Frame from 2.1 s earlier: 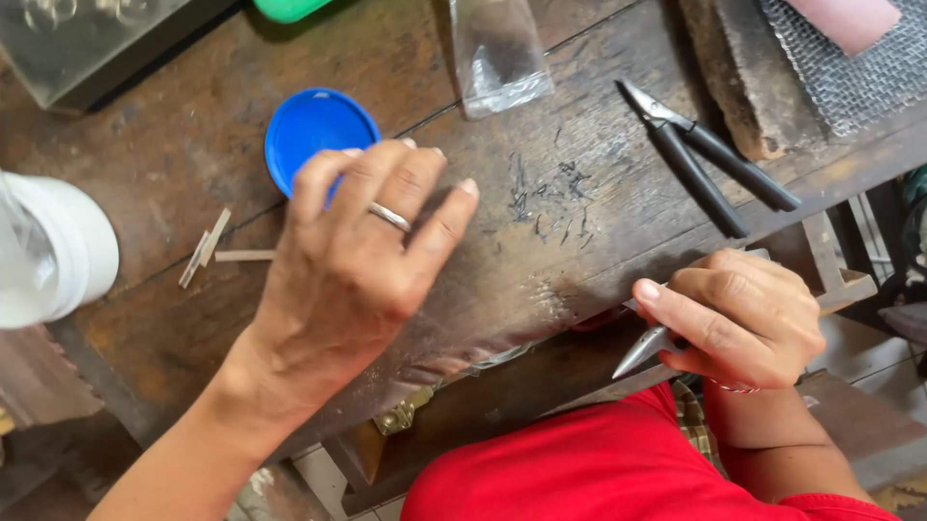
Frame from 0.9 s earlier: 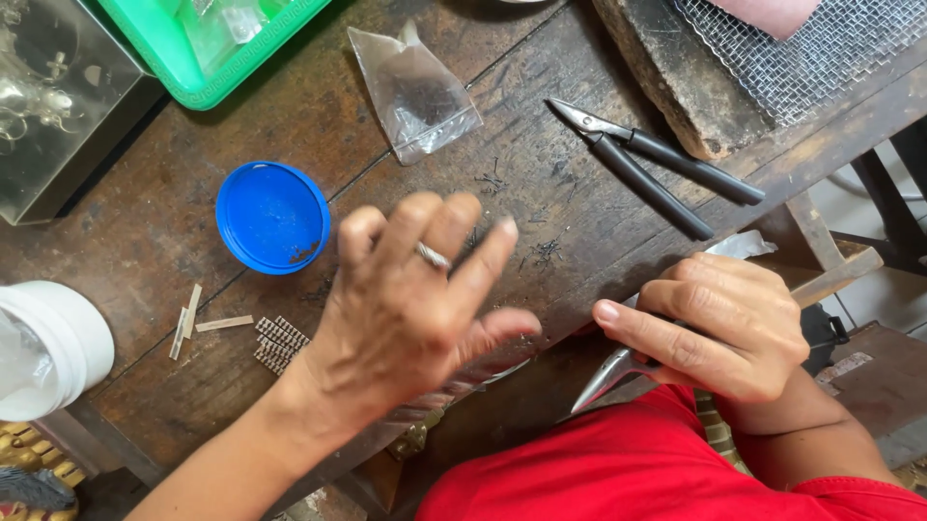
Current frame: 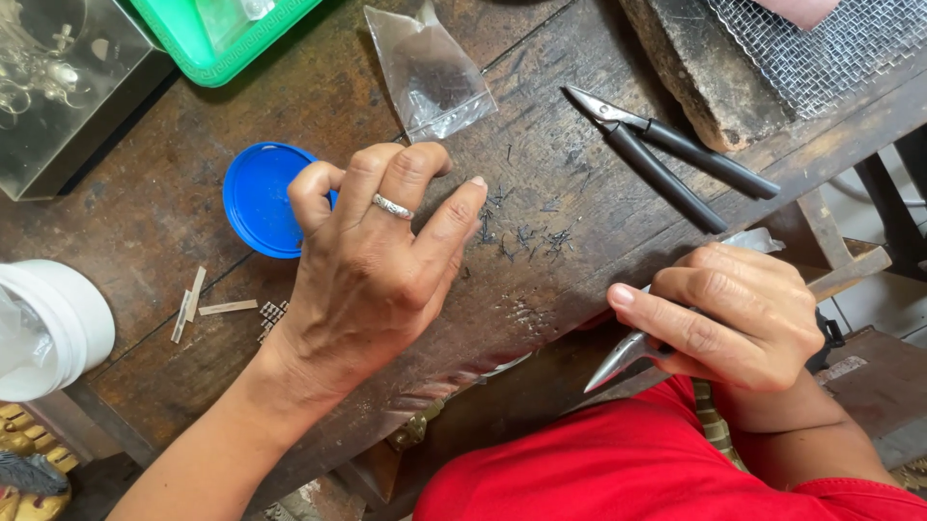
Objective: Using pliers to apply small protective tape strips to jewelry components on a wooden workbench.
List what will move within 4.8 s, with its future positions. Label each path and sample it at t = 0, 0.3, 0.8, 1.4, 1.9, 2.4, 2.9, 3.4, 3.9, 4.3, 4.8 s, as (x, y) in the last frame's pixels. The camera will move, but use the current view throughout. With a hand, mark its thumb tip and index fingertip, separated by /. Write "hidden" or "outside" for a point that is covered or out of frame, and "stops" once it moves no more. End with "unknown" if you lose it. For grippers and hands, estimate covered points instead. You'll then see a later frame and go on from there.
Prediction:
silver-jawed pointed pliers: (633, 347) (626, 346) (629, 343) (632, 344) (639, 349) (631, 332) (589, 325) (557, 335) (564, 326) (568, 317) (592, 296)
left hand: (467, 200)/(477, 190) (428, 187)/(461, 186) (467, 213)/(457, 244) (478, 201)/(503, 208) (505, 189)/(509, 210) (509, 208)/(504, 218) (477, 345)/(486, 332) (460, 365)/(465, 354) (484, 368)/(469, 370) (472, 370)/(465, 370) (368, 316)/(371, 323)
right hand: (654, 350)/(617, 288) (652, 355)/(609, 287) (652, 359)/(615, 287) (649, 360)/(613, 286) (660, 362)/(623, 291) (659, 290)/(616, 278) (588, 300)/(546, 268) (552, 325)/(508, 293) (562, 311)/(529, 280) (579, 295)/(543, 270) (607, 274)/(577, 243)

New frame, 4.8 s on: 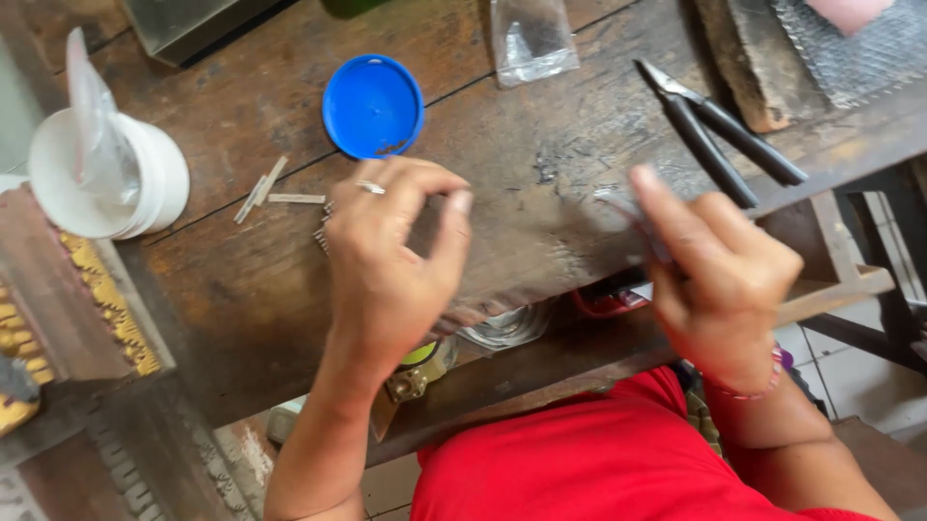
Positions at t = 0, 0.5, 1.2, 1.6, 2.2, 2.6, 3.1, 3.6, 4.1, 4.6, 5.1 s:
silver-jawed pointed pliers: (645, 232) (715, 242) (734, 241) (740, 246) (741, 244) (643, 241) (516, 269) (515, 257) (537, 267) (526, 292) (548, 278)
left hand: (458, 191)/(459, 198) (386, 173)/(393, 177) (503, 170)/(502, 159) (616, 187)/(614, 171) (582, 178)/(583, 175) (405, 198)/(412, 187) (415, 244)/(426, 232) (431, 246)/(437, 231) (443, 264)/(438, 257) (437, 275)/(438, 285) (445, 272)/(435, 280)
right hand: (660, 218)/(644, 175) (704, 208)/(718, 181) (723, 210)/(742, 182) (733, 213)/(747, 185) (731, 211)/(735, 187) (615, 232)/(595, 182) (508, 266)/(473, 218) (526, 255)/(494, 211) (541, 272)/(506, 223) (508, 312)/(495, 319) (532, 294)/(497, 270)

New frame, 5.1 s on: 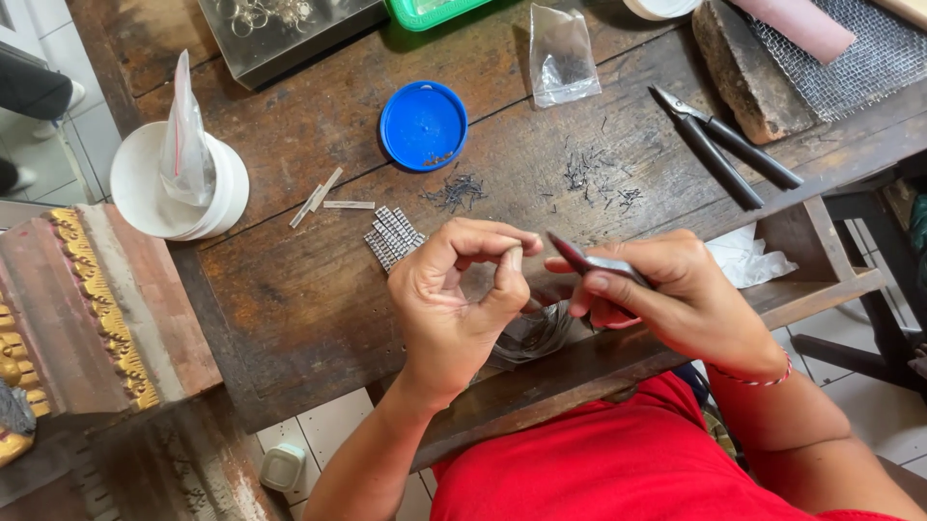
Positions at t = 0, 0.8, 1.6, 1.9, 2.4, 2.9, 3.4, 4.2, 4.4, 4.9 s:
silver-jawed pointed pliers: (601, 266) (588, 283) (597, 271) (582, 277) (601, 265) (634, 230) (686, 216) (715, 217) (650, 250) (621, 211)
left hand: (519, 252)/(515, 256) (525, 266)/(526, 266) (512, 242)/(506, 242) (517, 250)/(521, 253) (518, 254)/(512, 225) (470, 212)/(474, 219) (440, 197)/(443, 205) (444, 195)/(442, 193) (444, 199)/(442, 198) (445, 203)/(442, 204)
right hand: (588, 281)/(550, 263) (582, 304)/(543, 290) (599, 278)/(562, 235) (573, 294)/(534, 248) (612, 275)/(559, 236) (671, 244)/(617, 185) (666, 184)/(669, 163) (709, 204)/(675, 192) (635, 226)/(636, 217) (613, 192)/(614, 182)

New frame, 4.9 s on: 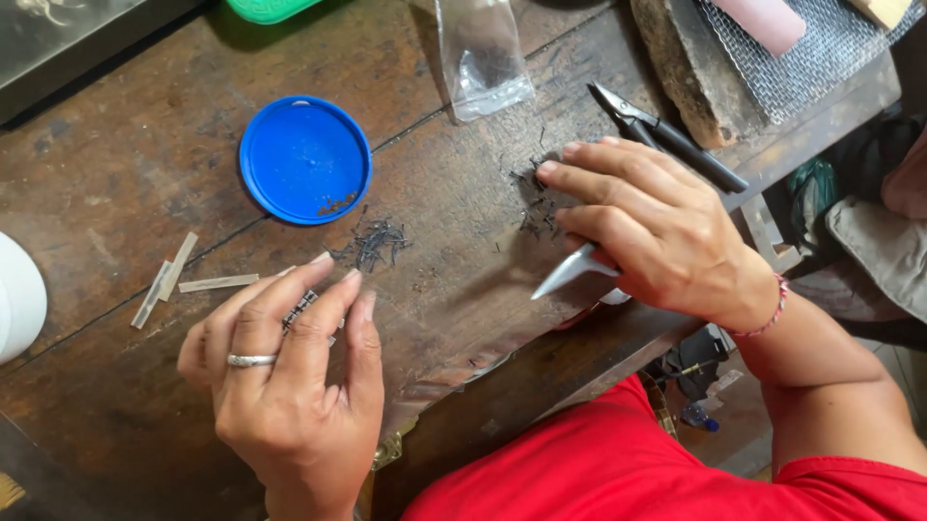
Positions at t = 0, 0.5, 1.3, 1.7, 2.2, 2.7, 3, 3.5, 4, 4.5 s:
silver-jawed pointed pliers: (582, 262) (596, 282) (626, 299) (585, 249) (620, 308) (603, 295) (579, 292) (522, 233) (611, 278) (544, 288)
loose bunch of tiny dark wire pins: (542, 195) (546, 190) (566, 196) (542, 186) (560, 195) stops
left hand: (361, 289)/(356, 284) (361, 287)/(362, 285) (369, 287)/(363, 284) (373, 291)/(369, 284) (371, 284)/(367, 277) (369, 285)/(365, 277) (369, 286)/(365, 277) (364, 286)/(362, 285) (529, 325)/(541, 299) (449, 315)/(446, 320)
right hand: (572, 243)/(568, 222) (602, 282)/(573, 236) (621, 272)/(598, 246) (590, 234)/(568, 206) (626, 287)/(589, 257) (605, 278)/(574, 248) (588, 268)/(558, 235) (530, 222)/(527, 218) (562, 264)/(547, 272) (539, 298)/(489, 270)

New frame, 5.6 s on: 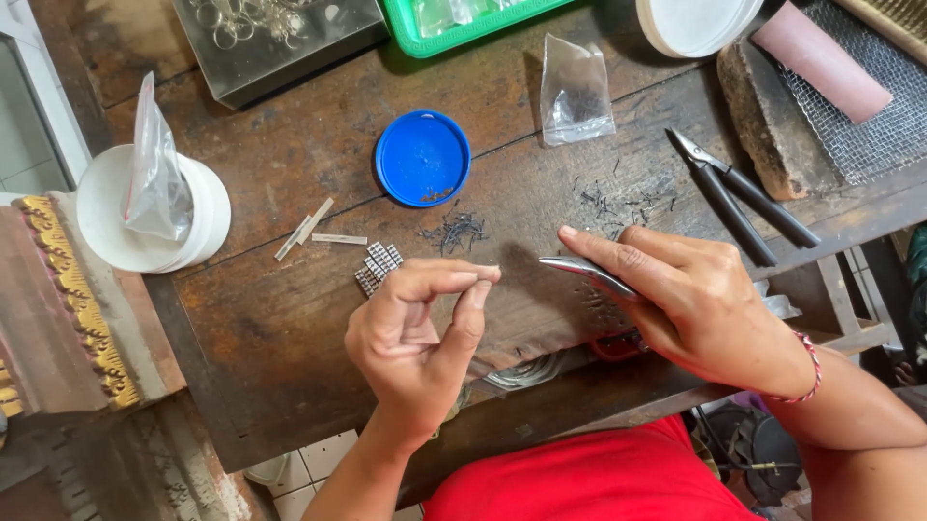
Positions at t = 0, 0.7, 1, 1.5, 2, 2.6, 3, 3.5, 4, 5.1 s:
silver-jawed pointed pliers: (600, 275) (591, 299) (592, 313) (591, 306) (590, 311) (590, 314) (579, 296) (570, 286) (577, 271) (608, 281)
left hand: (483, 286)/(469, 286) (509, 303)/(485, 295) (512, 319)/(485, 317) (507, 313)/(476, 313) (510, 315)/(479, 312) (509, 318)/(485, 318) (505, 305)/(482, 292) (499, 299)/(453, 274) (486, 286)/(466, 272) (360, 292)/(403, 263)
right hand: (611, 277)/(569, 233) (595, 307)/(547, 270) (595, 323)/(540, 289) (599, 314)/(542, 275) (600, 319)/(541, 281) (600, 325)/(540, 284) (618, 295)/(559, 261) (609, 283)/(543, 249) (631, 256)/(559, 239) (602, 274)/(591, 237)

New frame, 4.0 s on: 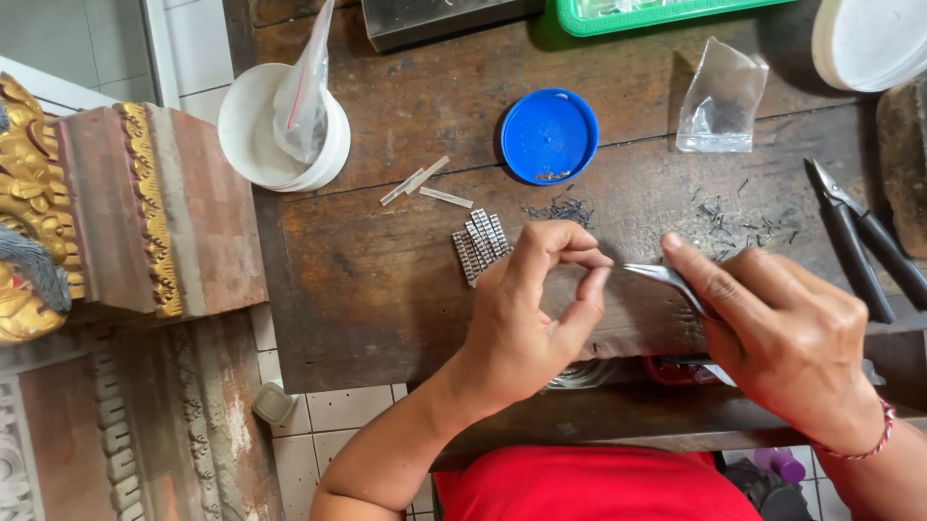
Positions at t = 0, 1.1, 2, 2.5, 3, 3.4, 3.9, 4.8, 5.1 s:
silver-jawed pointed pliers: (676, 281) (711, 297) (704, 277) (693, 275) (689, 279) (675, 286) (668, 261) (679, 252) (696, 250)
small silver link strip: hidden hidden hidden hidden (503, 246) (503, 246) (503, 246) (594, 222) (636, 211)
left hand: (596, 271)/(586, 251) (480, 247)/(532, 228) (404, 286)/(325, 311) (417, 296)/(359, 333) (488, 271)/(470, 264) (494, 270)/(487, 269) (495, 276)/(486, 268) (545, 281)/(536, 283) (635, 233)/(624, 208)
right hand: (737, 278)/(668, 244) (707, 288)/(703, 249) (740, 250)/(697, 236) (739, 266)/(688, 243) (734, 258)/(685, 248) (707, 263)/(670, 254) (680, 248)/(662, 219) (713, 229)/(678, 221) (728, 237)/(697, 216)

